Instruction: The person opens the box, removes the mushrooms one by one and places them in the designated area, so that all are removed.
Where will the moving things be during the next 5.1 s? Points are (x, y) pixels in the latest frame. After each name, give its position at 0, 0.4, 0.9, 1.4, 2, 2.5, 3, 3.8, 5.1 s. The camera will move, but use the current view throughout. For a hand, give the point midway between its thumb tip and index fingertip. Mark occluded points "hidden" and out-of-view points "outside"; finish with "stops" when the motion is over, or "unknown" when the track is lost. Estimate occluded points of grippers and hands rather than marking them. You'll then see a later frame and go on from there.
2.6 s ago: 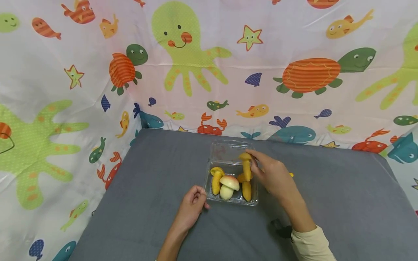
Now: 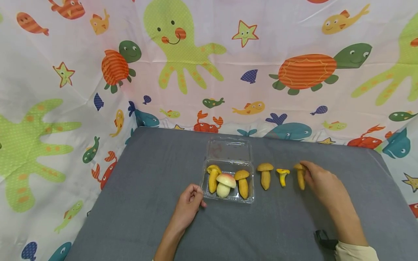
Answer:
right hand: (303, 169) (302, 170) (300, 173) (298, 173) (297, 174) (298, 174) (302, 171) (288, 163) (231, 175)

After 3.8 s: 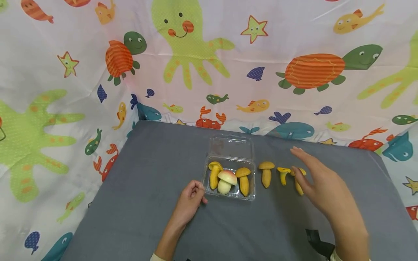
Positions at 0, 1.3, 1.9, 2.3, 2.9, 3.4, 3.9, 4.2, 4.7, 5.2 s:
white toy mushroom with reddish cap: (226, 181) (226, 181) (226, 181) (226, 181) (225, 181) (224, 180) (224, 180) (228, 178) (251, 174) (271, 178)
right hand: (292, 162) (234, 172) (232, 171) (235, 174) (228, 176) (226, 177) (228, 175) (233, 171) (256, 167) (277, 170)

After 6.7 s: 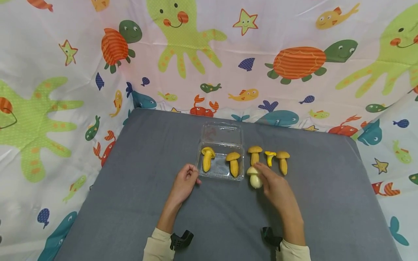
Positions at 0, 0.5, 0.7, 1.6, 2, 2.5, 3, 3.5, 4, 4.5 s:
right hand: (258, 170) (257, 172) (257, 173) (264, 170) (259, 165) (244, 159) (234, 158) stops

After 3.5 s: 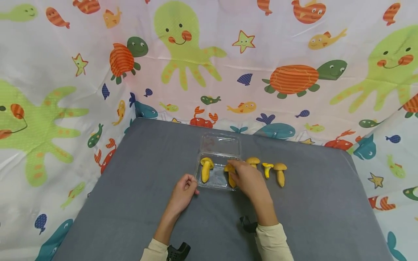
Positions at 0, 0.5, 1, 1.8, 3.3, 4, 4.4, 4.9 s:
tan-capped yellow toy mushroom: (231, 175) (231, 175) (231, 175) (227, 174) (247, 164) (267, 167) (274, 173) (278, 179)
right hand: (230, 168) (229, 166) (230, 166) (228, 166) (250, 156) (273, 160) (280, 166) (283, 172)

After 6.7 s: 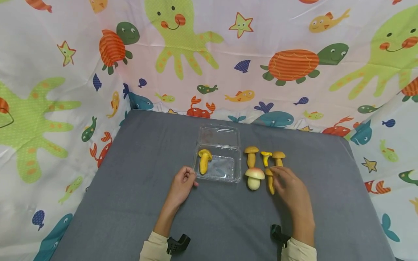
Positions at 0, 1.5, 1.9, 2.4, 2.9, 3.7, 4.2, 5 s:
right hand: (274, 173) (272, 166) (255, 155) (229, 148) (213, 152) (205, 154) stops

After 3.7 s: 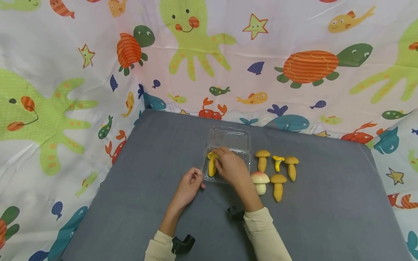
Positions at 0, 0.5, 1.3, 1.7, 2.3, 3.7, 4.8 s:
bright yellow toy mushroom: (212, 164) (211, 167) (211, 167) (212, 167) (214, 166) (238, 158) (287, 159)
right hand: (215, 155) (215, 156) (216, 158) (217, 158) (220, 156) (242, 146) (293, 146)

